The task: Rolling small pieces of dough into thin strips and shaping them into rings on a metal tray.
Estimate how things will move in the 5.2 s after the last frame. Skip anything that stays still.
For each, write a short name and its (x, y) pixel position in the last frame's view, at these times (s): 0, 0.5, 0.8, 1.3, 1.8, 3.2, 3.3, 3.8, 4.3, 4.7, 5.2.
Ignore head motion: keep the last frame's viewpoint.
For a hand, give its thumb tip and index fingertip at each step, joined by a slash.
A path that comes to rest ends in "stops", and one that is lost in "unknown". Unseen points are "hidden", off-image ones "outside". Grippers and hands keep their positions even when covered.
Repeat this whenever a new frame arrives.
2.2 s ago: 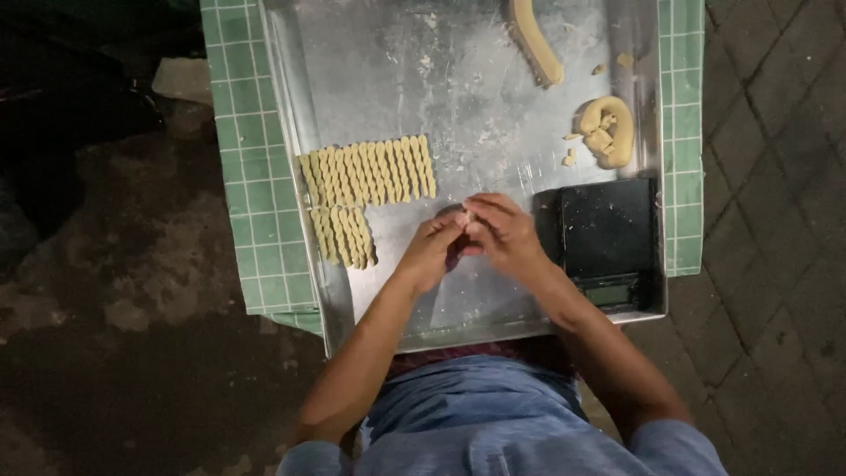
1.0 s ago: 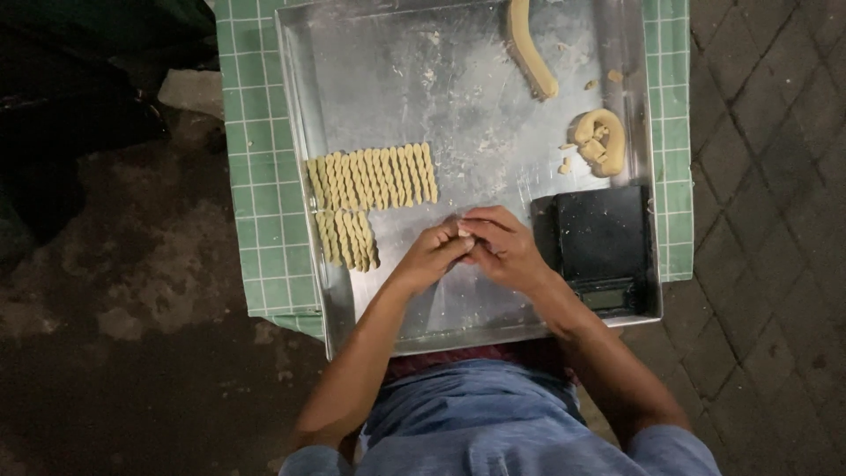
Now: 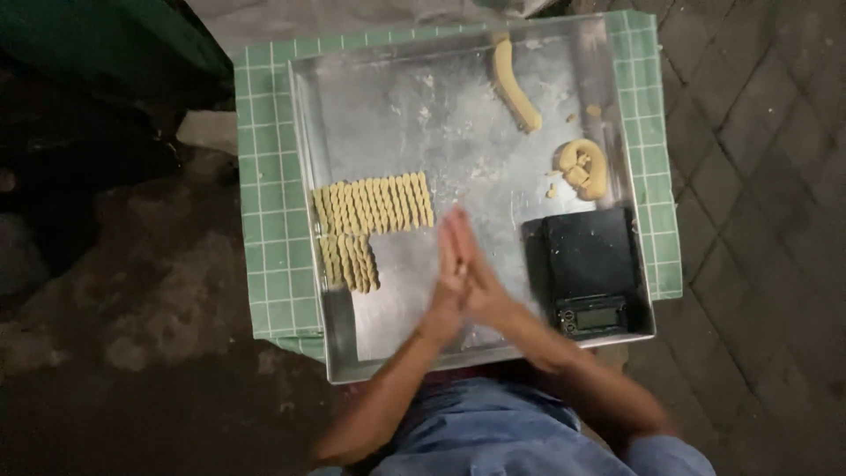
left hand: (478, 255)/(441, 209) (456, 297)/(436, 209) (461, 248)/(443, 190) (492, 329)/(464, 222) (475, 355)/(462, 212) (461, 293)/(451, 200) (472, 330)/(458, 219) (470, 324)/(457, 212) (477, 342)/(463, 222) (456, 293)/(442, 194) (465, 297)/(456, 197)
right hand: (455, 285)/(451, 215) (462, 287)/(451, 233) (474, 289)/(463, 229) (535, 260)/(494, 183) (480, 243)/(483, 203) (473, 284)/(483, 205) (521, 248)/(505, 169) (479, 270)/(480, 219) (522, 234)/(502, 174) (482, 294)/(474, 239) (514, 284)/(501, 209)

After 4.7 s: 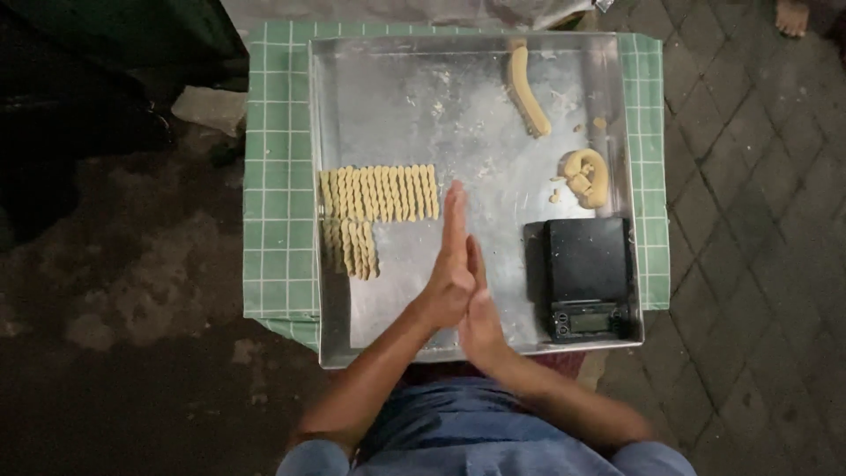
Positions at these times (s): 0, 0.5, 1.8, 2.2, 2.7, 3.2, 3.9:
left hand: (464, 288)/(451, 194) (475, 291)/(462, 197) (485, 347)/(474, 229) (466, 307)/(457, 214) (445, 275)/(441, 198) (478, 318)/(465, 222) (397, 239)/(471, 211)
right hand: (485, 293)/(475, 242) (522, 281)/(506, 212) (563, 224)/(509, 183) (521, 236)/(497, 185) (465, 293)/(478, 236) (469, 287)/(504, 209) (517, 246)/(534, 181)

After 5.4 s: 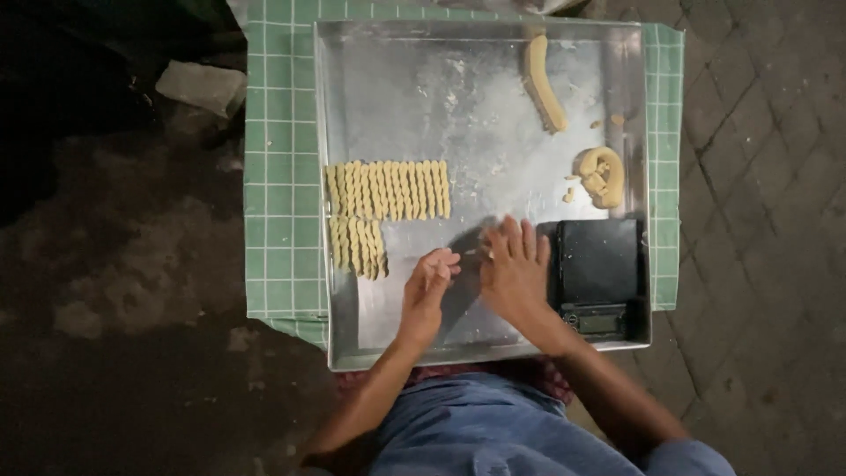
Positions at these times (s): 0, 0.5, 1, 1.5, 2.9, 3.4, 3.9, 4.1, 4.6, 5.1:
small piece of yellow dough: (473, 251) (477, 250) (480, 249) (484, 247) (505, 256) hidden hidden hidden hidden hidden
left hand: (443, 265)/(448, 252) (448, 266)/(451, 254) (446, 266)/(448, 251) (447, 266)/(448, 255) (443, 259)/(443, 257) (443, 252)/(439, 244) (432, 249)/(437, 253) (428, 254)/(435, 257) stops
right hand: (485, 266)/(491, 229) (464, 256)/(475, 212) (451, 213)/(474, 165) (472, 258)/(499, 216) (499, 264)/(527, 223) (457, 235)/(475, 194) (457, 264)/(477, 225) (451, 242)/(471, 202) (451, 275)/(470, 234) (449, 261)/(467, 214)

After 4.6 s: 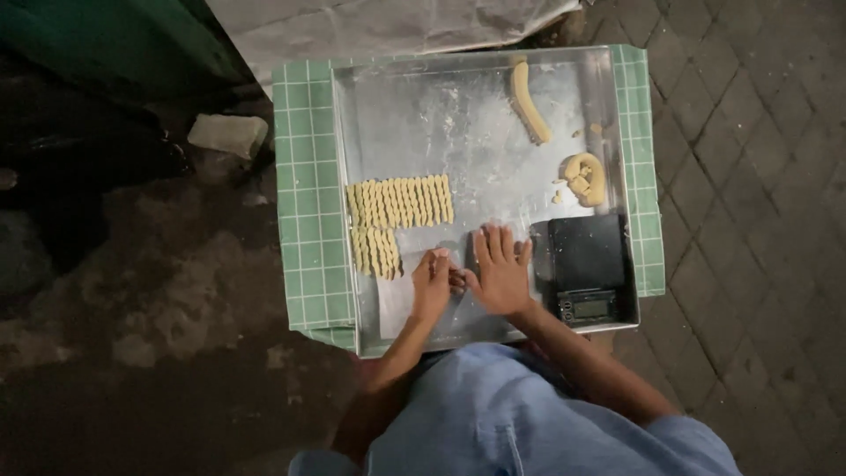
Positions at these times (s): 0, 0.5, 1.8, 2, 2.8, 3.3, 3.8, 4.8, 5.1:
small piece of yellow dough: hidden hidden hidden hidden hidden (488, 269) (493, 257) (482, 252) (479, 251)
left hand: (445, 253)/(453, 256) (441, 251)/(449, 256) (444, 243)/(454, 263) (445, 243)/(455, 263) (447, 247)/(457, 258) (443, 247)/(454, 258) (487, 275)/(484, 252) (448, 269)/(455, 258) (448, 265)/(455, 254)
right hand: (464, 269)/(479, 231) (461, 257)/(475, 213) (459, 210)/(475, 176) (469, 274)/(479, 237) (461, 212)/(482, 175) (474, 271)/(487, 234) (491, 265)/(492, 240) (465, 255)/(481, 218) (464, 215)/(487, 177)

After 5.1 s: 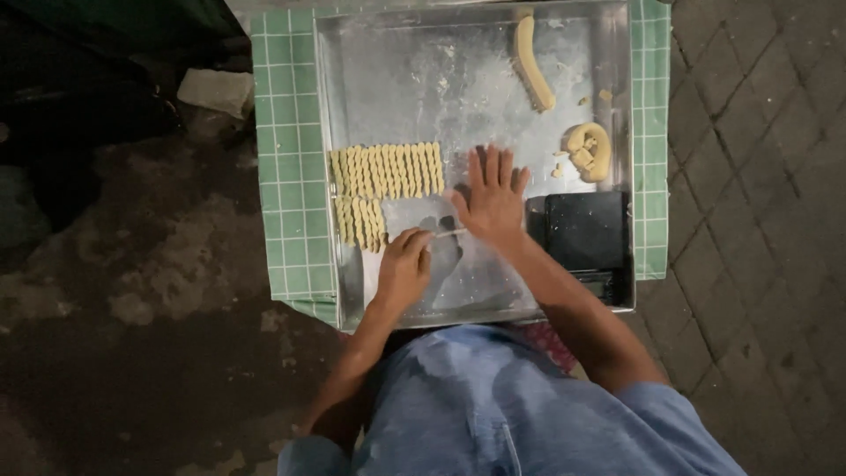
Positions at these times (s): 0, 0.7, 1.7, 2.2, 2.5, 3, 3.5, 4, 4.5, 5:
small piece of yellow dough: (461, 231) (455, 243) (453, 241) (470, 218) (464, 221) (439, 233) (442, 231) (468, 239) (467, 240) (466, 231)
right hand: (448, 192)/(473, 150) (452, 215)/(475, 174) (449, 212)/(475, 170) (486, 154)/(512, 112) (454, 223)/(477, 179) (446, 224)/(463, 176) (445, 223)/(461, 173) (507, 207)/(523, 166) (487, 238)/(487, 230) (495, 238)/(494, 233)

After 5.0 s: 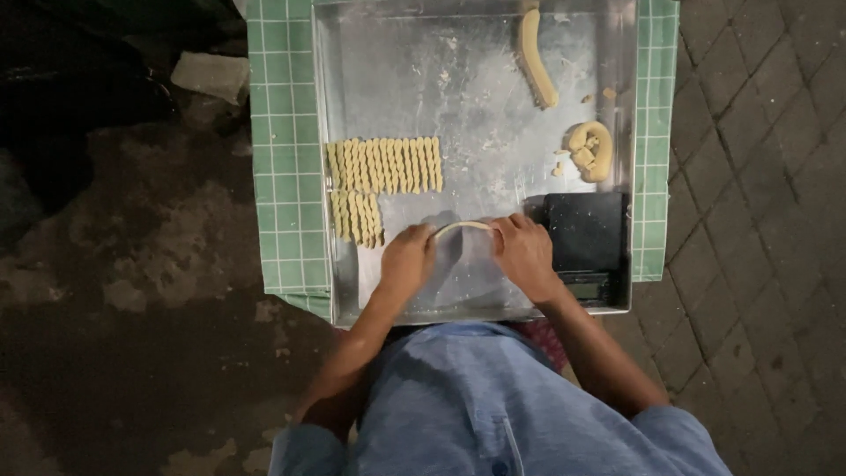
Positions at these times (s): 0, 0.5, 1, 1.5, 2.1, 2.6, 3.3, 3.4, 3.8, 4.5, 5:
left hand: (435, 239)/(431, 236) (454, 250)/(454, 244) (467, 247)/(463, 244) (469, 246)/(466, 245) (451, 238)/(449, 232) (450, 239)/(450, 232) (457, 244)/(456, 237) (455, 244)/(456, 237) (448, 236)/(445, 226) (466, 254)/(468, 245) (460, 252)/(462, 243)
right hand: (494, 232)/(493, 227) (483, 246)/(481, 236) (487, 235)/(486, 230) (489, 235)/(486, 228) (476, 235)/(472, 223) (473, 228)/(463, 224) (472, 226)/(468, 226) (475, 223)/(469, 225) (469, 225)/(468, 219) (478, 246)/(479, 243) (473, 250)/(465, 246)

